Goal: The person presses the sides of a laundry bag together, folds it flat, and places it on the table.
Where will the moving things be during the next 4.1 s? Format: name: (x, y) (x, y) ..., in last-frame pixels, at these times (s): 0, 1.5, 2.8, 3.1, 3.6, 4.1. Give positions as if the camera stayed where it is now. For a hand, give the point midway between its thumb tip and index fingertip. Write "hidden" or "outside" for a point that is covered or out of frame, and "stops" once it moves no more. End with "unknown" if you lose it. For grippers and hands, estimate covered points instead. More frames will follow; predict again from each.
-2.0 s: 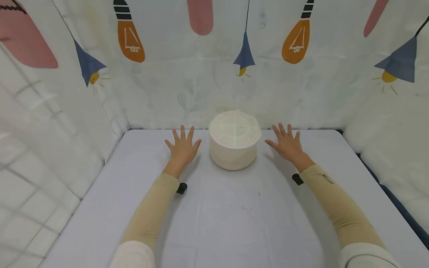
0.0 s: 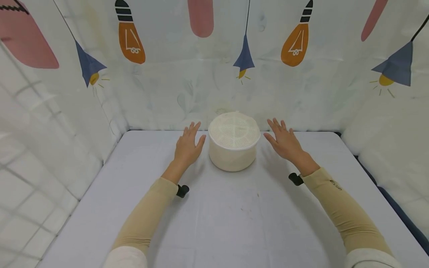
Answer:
left hand: (195, 129) (197, 125) (203, 129) (204, 130) stops
right hand: (261, 127) (256, 126) (252, 130) stops

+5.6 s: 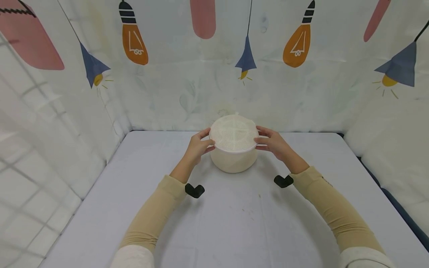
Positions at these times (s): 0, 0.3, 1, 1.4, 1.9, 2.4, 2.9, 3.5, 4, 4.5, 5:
right hand: (250, 133) (250, 133) (248, 136) (248, 136) (247, 137) (247, 138) (247, 138) stops

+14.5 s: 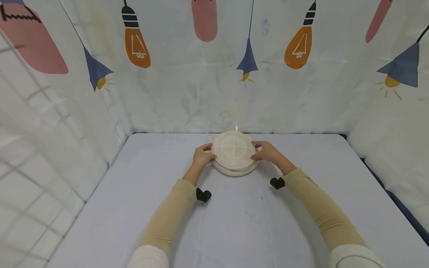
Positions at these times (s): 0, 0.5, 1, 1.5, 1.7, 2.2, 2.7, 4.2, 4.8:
left hand: (207, 151) (208, 152) (208, 152) (208, 152) (208, 152) (207, 151) (207, 149) (220, 150) (222, 153)
right hand: (246, 150) (245, 151) (245, 151) (245, 151) (245, 151) (246, 150) (246, 147) (236, 150) (236, 153)

